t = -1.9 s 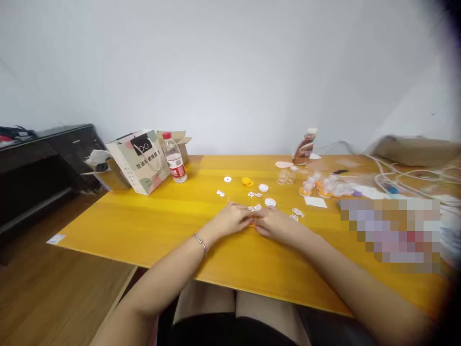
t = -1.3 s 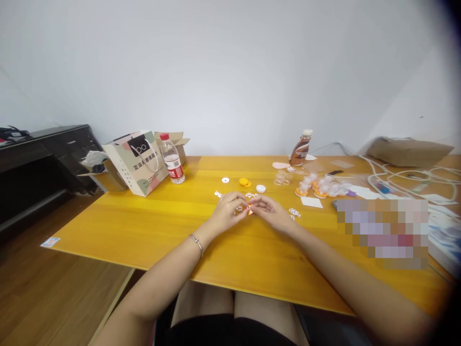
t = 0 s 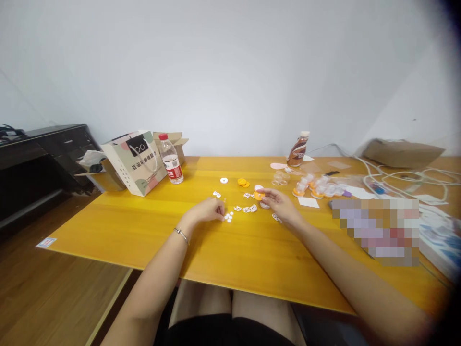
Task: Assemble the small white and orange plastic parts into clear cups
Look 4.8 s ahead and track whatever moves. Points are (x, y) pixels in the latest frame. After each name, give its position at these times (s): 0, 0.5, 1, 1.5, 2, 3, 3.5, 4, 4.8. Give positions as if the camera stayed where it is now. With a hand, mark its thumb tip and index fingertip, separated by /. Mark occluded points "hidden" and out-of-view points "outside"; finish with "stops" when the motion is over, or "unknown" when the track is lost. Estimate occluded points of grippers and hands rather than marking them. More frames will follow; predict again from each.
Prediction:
orange round plastic base: (259, 195) (253, 200) (249, 207) (251, 207) (251, 205) (246, 208) (246, 209) (247, 208) (244, 213)
left hand: (223, 219)/(222, 217) (223, 215)/(224, 216) (244, 210)/(244, 210) (242, 210)/(247, 211) (228, 219)/(228, 215) (238, 207)/(239, 207) (241, 206)/(240, 202) (242, 207)/(242, 205) (241, 211)/(241, 212)
right hand: (261, 197)/(258, 192) (254, 204)/(251, 196) (249, 212)/(245, 204) (249, 210)/(246, 205) (251, 208)/(253, 203) (247, 210)/(247, 206) (247, 211)/(245, 206) (246, 211)/(248, 203) (242, 216)/(245, 208)

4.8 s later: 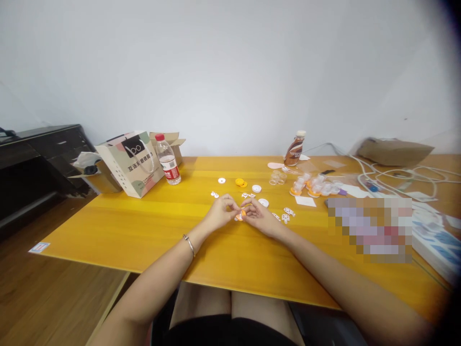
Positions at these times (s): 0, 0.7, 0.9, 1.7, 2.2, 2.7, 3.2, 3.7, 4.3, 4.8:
orange round plastic base: (242, 213) (255, 196) (267, 188) (250, 201) (249, 203) (248, 206) (246, 206) (246, 205) (247, 205) (248, 210)
white round plastic disc: (264, 203) (264, 203) (264, 203) (240, 193) (244, 201) (244, 205) (242, 204) (242, 203) (242, 233) (243, 237)
left hand: (240, 211)/(240, 212) (240, 197)/(240, 196) (260, 198)/(262, 194) (241, 196)/(245, 187) (246, 207)/(248, 196) (245, 210)/(248, 201) (243, 206)/(243, 202) (245, 208)/(244, 204) (244, 245)/(244, 236) (243, 212)/(247, 213)
right hand: (241, 216)/(243, 208) (256, 199)/(257, 193) (267, 190)/(271, 184) (249, 204)/(248, 194) (247, 208)/(246, 198) (249, 211)/(248, 198) (245, 210)/(245, 202) (245, 210)/(245, 203) (249, 210)/(247, 199) (247, 214)/(244, 206)

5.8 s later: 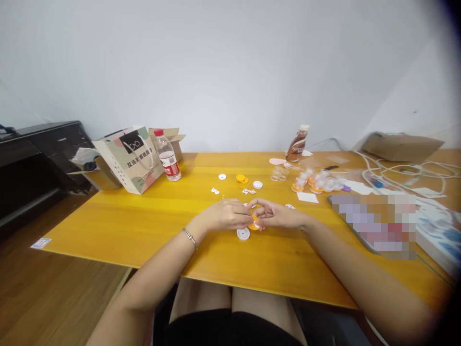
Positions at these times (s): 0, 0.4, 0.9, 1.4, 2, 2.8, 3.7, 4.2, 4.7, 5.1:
orange round plastic base: (254, 223) (255, 222) (254, 206) (256, 194) (252, 195) (248, 202) hidden hidden hidden hidden
white round plastic disc: (243, 234) (243, 234) (243, 234) (241, 211) (241, 196) (243, 201) (246, 219) (251, 228) stops
white perforated plastic frame: hidden hidden hidden hidden hidden hidden (274, 212) (275, 211) (256, 201) (253, 200)
left hand: (248, 225)/(248, 223) (248, 226)/(251, 224) (247, 214)/(252, 205) (240, 217)/(242, 208) (239, 202)/(245, 194) (244, 208)/(247, 196) (246, 226)/(251, 221) (232, 207)/(233, 208) (239, 205)/(240, 206) (239, 205)/(239, 205)
right hand: (258, 223)/(250, 210) (260, 222)/(251, 210) (259, 207)/(253, 200) (257, 200)/(254, 190) (254, 199)/(251, 190) (247, 206)/(244, 197) (268, 186)/(272, 185) (273, 216)/(278, 210) (254, 201)/(257, 201) (253, 199)/(253, 198)

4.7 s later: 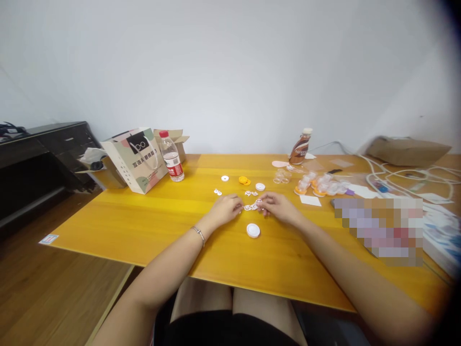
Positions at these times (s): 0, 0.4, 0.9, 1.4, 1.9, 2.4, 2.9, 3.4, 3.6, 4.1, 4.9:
white perforated plastic frame: (259, 203) (255, 202) (254, 201) (253, 202) (250, 204) (250, 204) (250, 205) (252, 202) (260, 195) (265, 192) (254, 198)
white perforated plastic wheel: (247, 208) (247, 208) (247, 208) (247, 208) (247, 208) (247, 208) (247, 208) (247, 208) (247, 208) (249, 207) (248, 195)
left hand: (241, 207)/(242, 208) (241, 207)/(242, 207) (240, 205)/(241, 205) (250, 202)/(249, 203) (249, 201)/(247, 204) (248, 200)/(246, 201) (250, 201)/(248, 202) (251, 201)/(251, 199) (251, 206)/(251, 200) (248, 210)/(246, 211) (245, 201)/(250, 197)
right hand: (257, 203)/(260, 203) (255, 201)/(256, 201) (256, 203)/(256, 198) (255, 202)/(252, 201) (251, 203)/(249, 201) (250, 205)/(250, 202) (250, 206)/(255, 204) (255, 205)/(257, 203) (259, 199)/(262, 192) (266, 194)/(268, 189) (255, 200)/(253, 199)

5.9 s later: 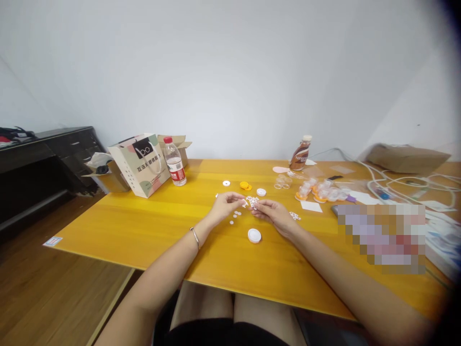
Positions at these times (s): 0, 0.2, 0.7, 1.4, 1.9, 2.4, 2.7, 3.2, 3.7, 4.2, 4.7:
white round plastic disc: (254, 235) (254, 235) (254, 235) (254, 235) (254, 235) (254, 225) stops
white perforated plastic frame: (253, 203) (252, 205) (250, 207) (251, 207) (247, 205) (253, 220) (252, 220) (252, 219) (254, 220) (256, 214) (255, 213)
left hand: (247, 202)/(245, 199) (251, 205)/(251, 201) (248, 206)/(252, 202) (249, 206)/(251, 203) (248, 204)/(247, 203) (254, 223)/(254, 221) stops
right hand: (255, 205)/(254, 207) (253, 208)/(253, 207) (252, 212)/(250, 207) (252, 210)/(251, 210) (257, 242)/(252, 224) (251, 229)/(254, 226) (251, 230)/(253, 226) (251, 229)/(252, 226) (251, 229)/(253, 225) (279, 184)/(277, 182) (273, 188)/(270, 183)

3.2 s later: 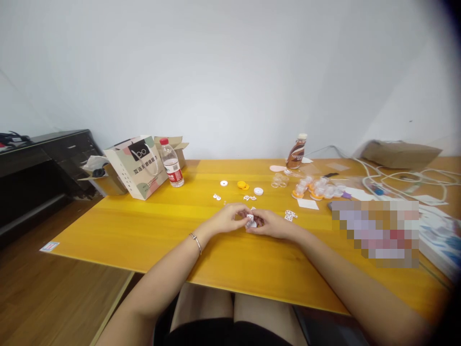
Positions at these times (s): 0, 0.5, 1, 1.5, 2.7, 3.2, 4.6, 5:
white round plastic disc: (251, 224) (252, 224) (253, 225) (253, 225) (249, 228) (251, 225) (248, 209) (247, 208)
white perforated plastic frame: (250, 218) (252, 220) (253, 213) (252, 213) hidden (252, 219) (247, 204) (245, 201)
clear plastic cup: hidden hidden hidden hidden (252, 213) (252, 218) (246, 202) (244, 200)
left hand: (250, 221)/(253, 218) (253, 222)/(253, 221) (253, 222)/(253, 221) (254, 222)/(254, 221) (252, 221)/(250, 218) (252, 222)/(250, 217) (247, 202)/(249, 195) (247, 200)/(244, 197)
right hand: (249, 229)/(250, 225) (249, 228)/(251, 225) (276, 183)/(274, 181) (270, 187)/(267, 182) (251, 228)/(249, 217) (249, 232)/(251, 220) (248, 212)/(239, 205) (245, 210)/(237, 203)

